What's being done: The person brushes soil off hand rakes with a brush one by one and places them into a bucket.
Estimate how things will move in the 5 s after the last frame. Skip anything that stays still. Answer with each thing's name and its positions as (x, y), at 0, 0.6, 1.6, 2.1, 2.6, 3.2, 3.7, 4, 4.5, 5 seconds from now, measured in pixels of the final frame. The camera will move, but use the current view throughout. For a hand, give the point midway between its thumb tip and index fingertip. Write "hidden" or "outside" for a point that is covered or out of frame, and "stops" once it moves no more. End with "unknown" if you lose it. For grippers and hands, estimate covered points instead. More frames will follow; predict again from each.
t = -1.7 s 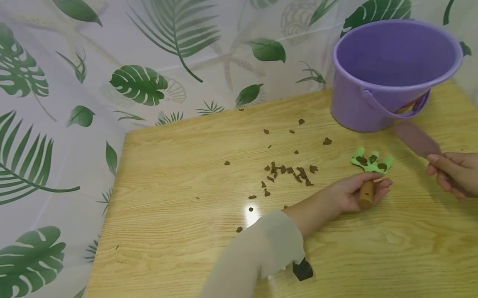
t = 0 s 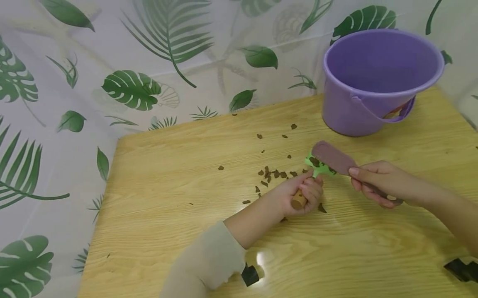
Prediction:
green hand rake with wooden handle: (312, 178) (287, 186) (279, 187) (277, 187) (273, 186) (266, 188) (268, 183) (268, 185) (271, 189) (272, 190)
mauve brush with white bristles: (351, 170) (321, 183) (306, 180) (301, 178) (308, 166) (312, 166) (299, 173) (297, 178) stops
left hand: (315, 171) (292, 180) (282, 180) (280, 180) (275, 181) (269, 182) (271, 178) (271, 179) (274, 183) (275, 183)
right hand: (353, 179) (327, 192) (308, 186) (305, 185) (310, 173) (314, 175) (305, 179) (301, 185) stops

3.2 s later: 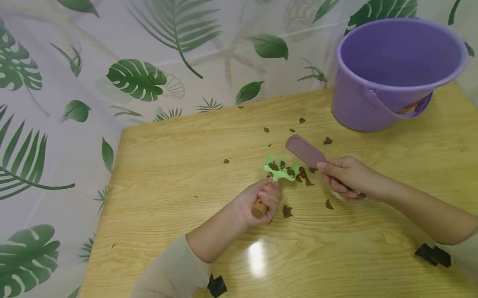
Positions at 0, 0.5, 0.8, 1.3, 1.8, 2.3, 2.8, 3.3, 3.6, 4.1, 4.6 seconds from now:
green hand rake with wooden handle: (273, 184) (276, 179) (276, 181) (278, 185) (279, 186) (275, 185) (265, 193) (269, 193) (267, 191) (271, 190) (278, 193)
mauve brush with white bristles: (321, 163) (309, 170) (305, 175) (307, 178) (305, 176) (300, 173) (314, 164) (328, 155) (324, 169) (320, 185) (316, 185)
left hand: (277, 178) (278, 174) (278, 175) (281, 179) (282, 179) (279, 179) (270, 186) (271, 187) (271, 186) (274, 185) (280, 187)
right hand: (323, 172) (314, 176) (309, 182) (310, 185) (310, 183) (307, 177) unknown

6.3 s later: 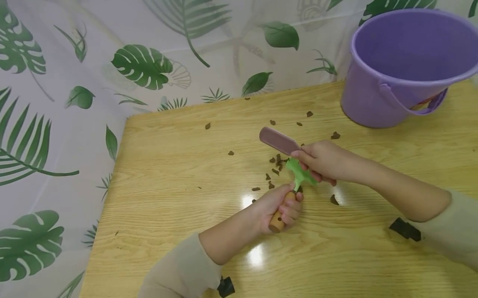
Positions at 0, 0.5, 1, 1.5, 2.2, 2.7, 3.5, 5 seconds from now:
green hand rake with wooden handle: (294, 191) (287, 188) (274, 176) (269, 175) (271, 162) (277, 163) (262, 156) (269, 161)
mauve brush with white bristles: (296, 151) (310, 145) (324, 150) (331, 151) (320, 154) (304, 168) (331, 155) (312, 153)
left hand: (298, 185) (294, 186) (285, 182) (273, 177) (273, 164) (277, 161) (267, 156) (273, 159)
right hand: (301, 162) (312, 158) (322, 160) (328, 161) (319, 162) (303, 177) (324, 160) (312, 161)

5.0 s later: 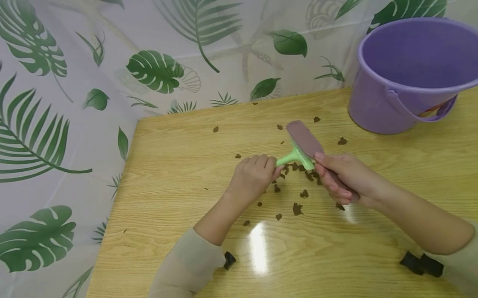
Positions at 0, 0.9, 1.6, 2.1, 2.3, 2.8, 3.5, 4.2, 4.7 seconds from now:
green hand rake with wooden handle: (276, 164) (274, 161) (261, 158) (264, 162) (265, 161) (266, 158) (269, 153) (268, 157) (272, 159)
mauve brush with white bristles: (319, 156) (320, 149) (329, 154) (329, 143) (328, 140) (314, 150) (313, 171) (336, 152) (321, 176)
left hand: (280, 162) (281, 158) (269, 156) (272, 159) (273, 158) (273, 156) (273, 152) (273, 157) (275, 161)
right hand: (319, 165) (326, 156) (330, 158) (332, 150) (332, 146) (322, 156) (319, 168) (337, 163) (321, 185)

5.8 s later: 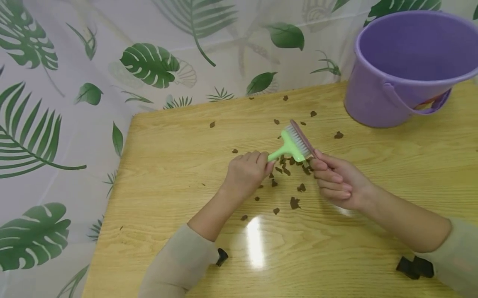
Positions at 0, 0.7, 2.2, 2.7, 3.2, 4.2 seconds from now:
green hand rake with wooden handle: (269, 158) (257, 148) (280, 178) (282, 183) (271, 189) (254, 178)
mauve brush with white bristles: (312, 154) (324, 148) (310, 171) (307, 174) (337, 134) (373, 144)
left hand: (274, 157) (268, 153) (288, 172) (288, 177) (278, 182) (265, 172)
right hand: (321, 157) (327, 151) (314, 178) (312, 181) (329, 146) (367, 153)

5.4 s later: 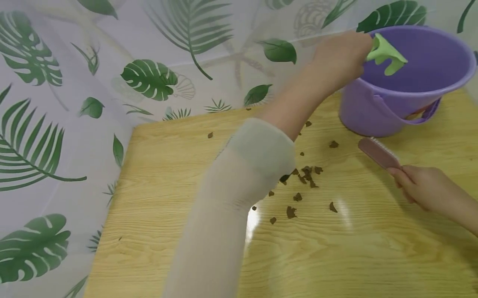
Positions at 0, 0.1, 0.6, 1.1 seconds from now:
green hand rake with wooden handle: (366, 57) (372, 64) (379, 78) (383, 80)
mauve brush with white bristles: (394, 166) (395, 166) (415, 171) (420, 171)
left hand: (355, 74) (362, 78) (369, 78) (381, 82)
right hand: (390, 176) (391, 175) (406, 177) (414, 181)

